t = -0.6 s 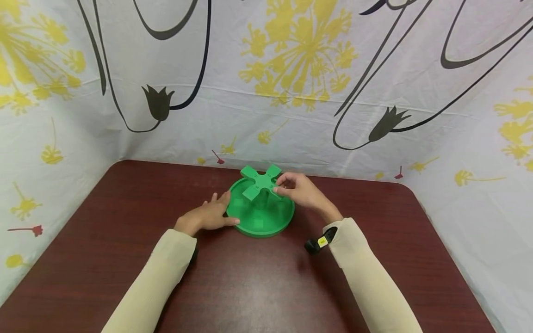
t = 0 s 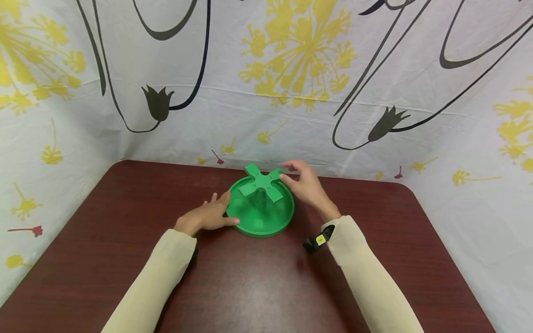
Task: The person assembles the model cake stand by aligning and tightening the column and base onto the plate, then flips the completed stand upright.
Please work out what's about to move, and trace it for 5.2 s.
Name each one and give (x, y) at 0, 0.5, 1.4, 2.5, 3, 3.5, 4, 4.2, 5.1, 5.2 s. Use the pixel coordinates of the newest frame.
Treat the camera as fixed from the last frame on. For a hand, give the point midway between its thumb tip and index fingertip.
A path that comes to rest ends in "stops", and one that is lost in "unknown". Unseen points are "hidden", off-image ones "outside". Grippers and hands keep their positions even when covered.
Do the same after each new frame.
right hand: (284, 173) (278, 177) (274, 191) (277, 175) (278, 179) (277, 186) (274, 190) (274, 190) (286, 185) (295, 186)

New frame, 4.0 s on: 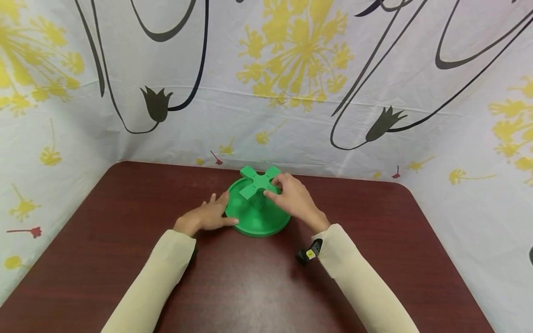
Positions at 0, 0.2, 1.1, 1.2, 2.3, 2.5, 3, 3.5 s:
green cross-shaped base: (261, 181) (260, 181) (262, 181) (262, 182) (266, 176) (265, 169) (269, 158) hidden
green round plate with column: (259, 209) (259, 209) (259, 209) (259, 209) (262, 208) (262, 206) (266, 195) hidden
right hand: (273, 190) (272, 190) (284, 185) (293, 186) (293, 206) (297, 203) (303, 197) unknown

